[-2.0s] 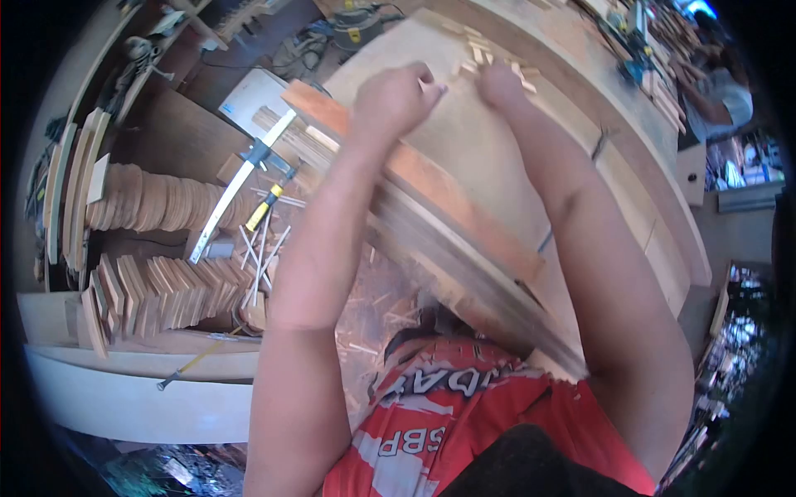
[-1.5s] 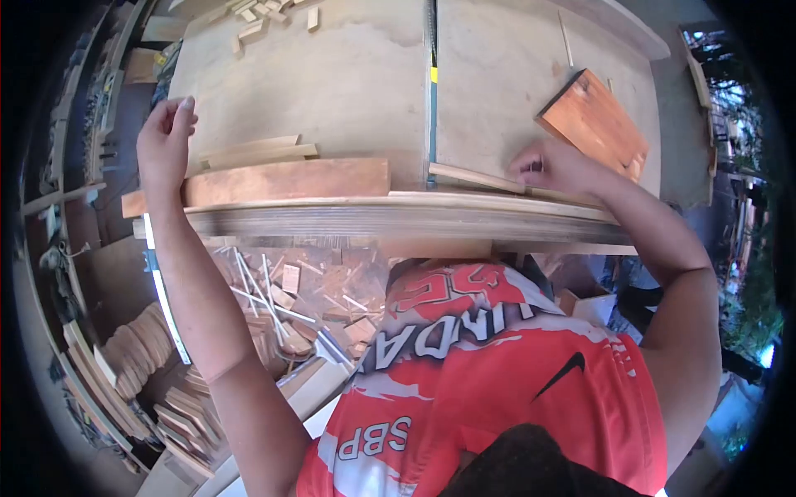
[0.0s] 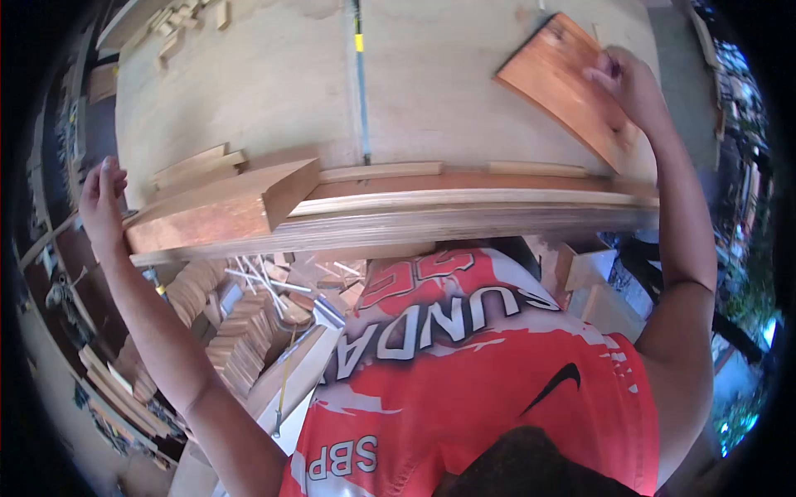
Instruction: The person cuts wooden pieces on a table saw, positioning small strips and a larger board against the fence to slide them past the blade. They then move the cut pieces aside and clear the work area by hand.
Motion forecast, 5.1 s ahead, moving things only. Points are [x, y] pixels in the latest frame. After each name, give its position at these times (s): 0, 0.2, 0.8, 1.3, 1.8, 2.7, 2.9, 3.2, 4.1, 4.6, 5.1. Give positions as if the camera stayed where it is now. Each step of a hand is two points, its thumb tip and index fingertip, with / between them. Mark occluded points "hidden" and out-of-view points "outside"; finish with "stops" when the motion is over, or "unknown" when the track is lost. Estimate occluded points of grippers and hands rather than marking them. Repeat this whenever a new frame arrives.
orange wooden board: [570, 87] [570, 87] [570, 87] [570, 87] [570, 87] [570, 87] [570, 87] [570, 87] [568, 85] [512, 96] [496, 107]
longer thin wooden strip: [379, 171] [379, 171] [379, 171] [379, 171] [379, 171] [379, 171] [379, 171] [379, 171] [455, 165] [432, 167] [402, 170]
shorter thin wooden strip: [537, 168] [531, 170] [482, 166] [400, 154] [396, 155] [495, 160] [480, 164] [466, 162] [483, 156] stops
left hand: [107, 161]/[115, 159] [108, 158]/[116, 159] [107, 158]/[114, 158] [107, 156]/[115, 156] [108, 155]/[115, 152] [109, 155]/[117, 156] [109, 157]/[116, 157] [106, 158]/[113, 157] [481, 187]/[459, 165] [448, 189]/[414, 163] [426, 188]/[387, 171]
right hand: [587, 75]/[592, 72] [567, 156]/[576, 152] [513, 169]/[519, 162] [431, 148]/[430, 140] [423, 161]/[427, 151] [538, 168]/[537, 160] [517, 169]/[514, 162] [498, 164]/[499, 159] [597, 89]/[607, 49] [538, 94]/[539, 32] [522, 102]/[507, 38]

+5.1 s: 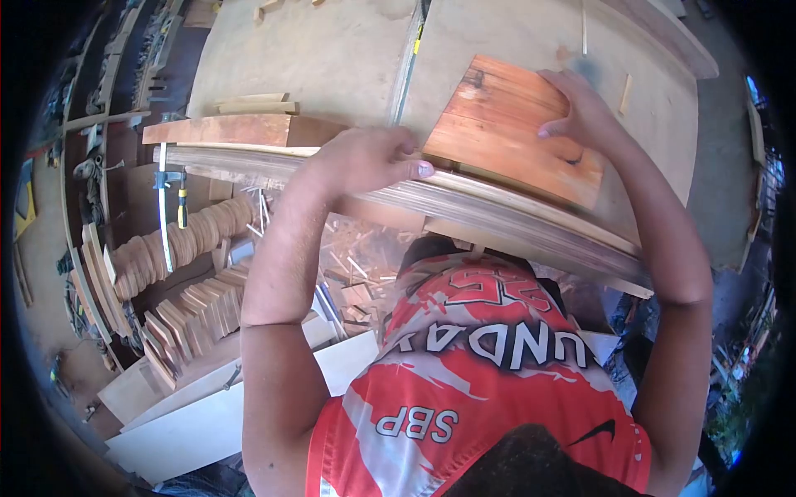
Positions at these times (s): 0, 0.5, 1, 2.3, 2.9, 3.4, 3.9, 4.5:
orange wooden board: [520, 130] [515, 129] [522, 125] [530, 91] [531, 93] [529, 88] [537, 89] [539, 75]
plywood crosscut sled with clamped stop block: [415, 72] [411, 77] [411, 60] [428, 36] [453, 27] [458, 34] [446, 32] [450, 10]
longer thin wooden strip: [414, 152] [378, 140] hidden hidden hidden hidden hidden hidden
left hand: [427, 167]/[403, 150] [398, 183]/[389, 164] [412, 170]/[394, 150] [365, 119]/[367, 113] [531, 213]/[520, 214] [557, 167]/[542, 175] [555, 178]/[540, 180] [555, 170]/[535, 164]
right hand: [544, 129]/[542, 69] [533, 123]/[541, 69] [534, 125]/[544, 69] [543, 105]/[571, 53] [554, 109]/[568, 53] [555, 110]/[569, 53] [559, 110]/[578, 56] [561, 102]/[580, 51]

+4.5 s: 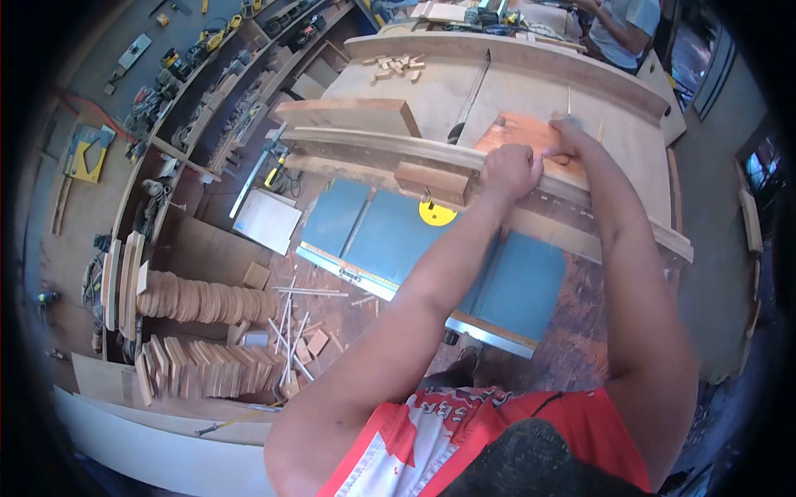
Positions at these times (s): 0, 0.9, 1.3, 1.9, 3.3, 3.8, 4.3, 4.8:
orange wooden board: [529, 143] [524, 151] [525, 153] [530, 155] [575, 149] stops
plywood crosscut sled with clamped stop block: [473, 103] [461, 126] [463, 124] [463, 124] [457, 124] [457, 110] [453, 114] [454, 123]
small cut wooden piece: hidden hidden hidden hidden hidden hidden [414, 88] [397, 94]
left hand: [538, 156]/[527, 161] [507, 226]/[506, 226] [380, 222]/[396, 222] [312, 107]/[302, 102] [360, 111]/[356, 102] stops
right hand: [544, 152]/[550, 121] [540, 152]/[539, 125] [544, 153]/[543, 122] [533, 132]/[545, 124] [418, 148]/[425, 150] [424, 155]/[429, 152] [403, 72]/[414, 70] [507, 165]/[503, 165]

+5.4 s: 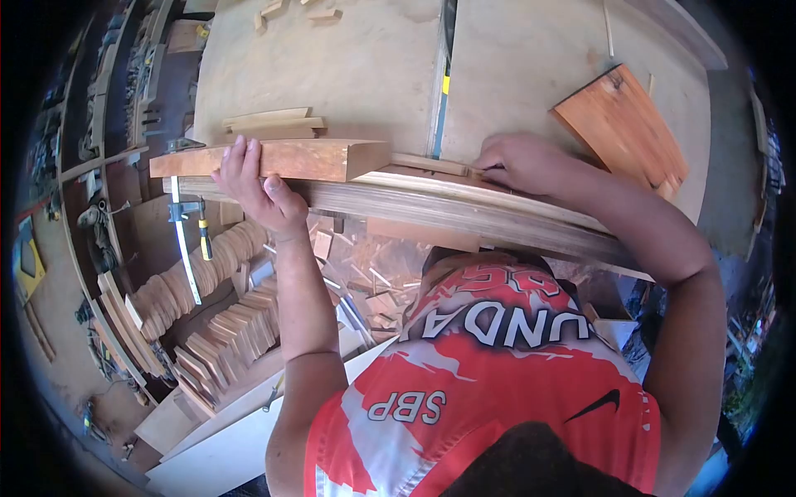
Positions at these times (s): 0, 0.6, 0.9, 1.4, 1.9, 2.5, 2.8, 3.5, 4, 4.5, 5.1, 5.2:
left hand: [268, 173]/[255, 136] [269, 173]/[253, 137] [269, 174]/[252, 136] [268, 178]/[253, 141] [272, 171]/[253, 141] [274, 168]/[254, 141] [390, 264]/[393, 224] unknown
right hand: [490, 172]/[484, 168] [485, 170]/[481, 167] [522, 179]/[514, 172] [431, 169]/[433, 166] [426, 163]/[421, 156] [583, 245]/[591, 205] [599, 243]/[610, 205] [633, 280]/[636, 247] [629, 280]/[639, 242] [631, 283]/[640, 246] [635, 237]/[648, 212] [637, 230]/[649, 209]

